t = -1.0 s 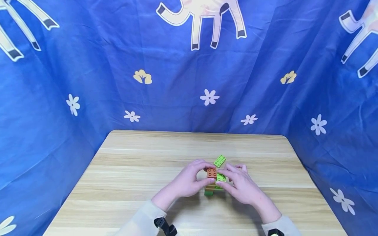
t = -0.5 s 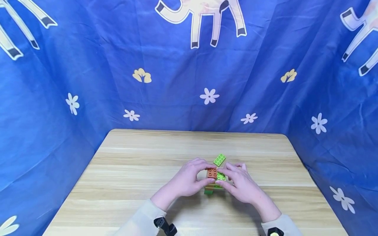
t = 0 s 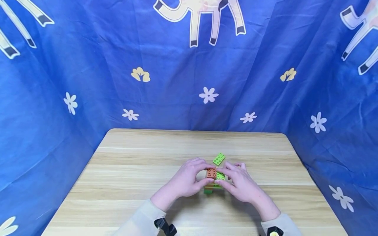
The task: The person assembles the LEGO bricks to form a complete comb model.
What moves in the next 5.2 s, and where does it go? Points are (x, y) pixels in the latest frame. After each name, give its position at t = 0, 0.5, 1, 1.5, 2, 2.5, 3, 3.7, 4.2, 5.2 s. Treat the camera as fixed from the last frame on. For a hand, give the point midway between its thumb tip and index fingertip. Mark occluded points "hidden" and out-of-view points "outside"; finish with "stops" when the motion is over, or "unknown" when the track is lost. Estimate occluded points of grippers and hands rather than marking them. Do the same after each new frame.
right hand: (205, 176) (205, 176) (205, 176) (205, 176) (204, 176) (204, 176) (204, 176) (211, 169) (212, 164) (210, 159)

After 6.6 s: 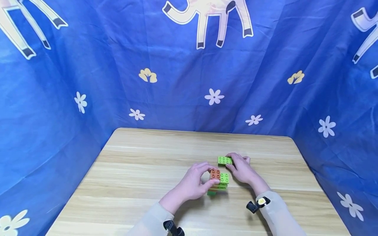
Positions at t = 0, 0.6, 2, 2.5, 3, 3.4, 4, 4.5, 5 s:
lime green flat LEGO plate: (225, 160) (226, 156) (221, 169) (221, 171) stops
right hand: (216, 161) (217, 157) (212, 171) (211, 173) (211, 174) stops

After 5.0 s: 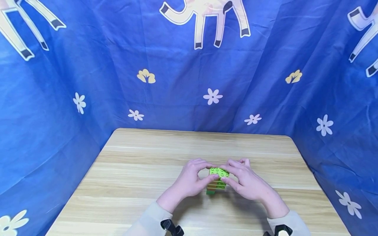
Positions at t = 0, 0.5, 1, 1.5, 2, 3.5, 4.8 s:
green and brown LEGO comb assembly: (216, 184) (216, 184) (216, 184) (216, 184) (216, 184) (216, 180) (215, 175)
lime green flat LEGO plate: (219, 172) (219, 172) (219, 173) (219, 172) (219, 173) (219, 168) (219, 159)
left hand: (208, 173) (208, 173) (209, 173) (209, 174) (209, 174) (206, 170) (204, 166)
right hand: (209, 175) (209, 175) (209, 175) (209, 176) (209, 176) (209, 170) (212, 164)

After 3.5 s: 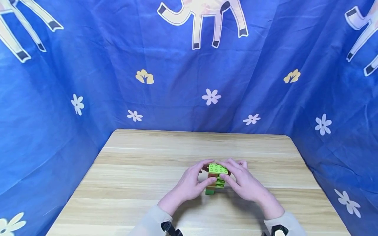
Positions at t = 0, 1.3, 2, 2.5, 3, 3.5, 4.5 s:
green and brown LEGO comb assembly: (216, 181) (215, 175) (214, 172) (214, 170) (213, 168) stops
lime green flat LEGO plate: (218, 168) (218, 159) (217, 155) (216, 152) (215, 150) (214, 149) (211, 151)
left hand: (205, 170) (203, 166) (202, 163) (201, 160) (200, 158) (199, 157) (196, 159)
right hand: (208, 170) (212, 164) (212, 163) (211, 160) (209, 157) (208, 155) (207, 158)

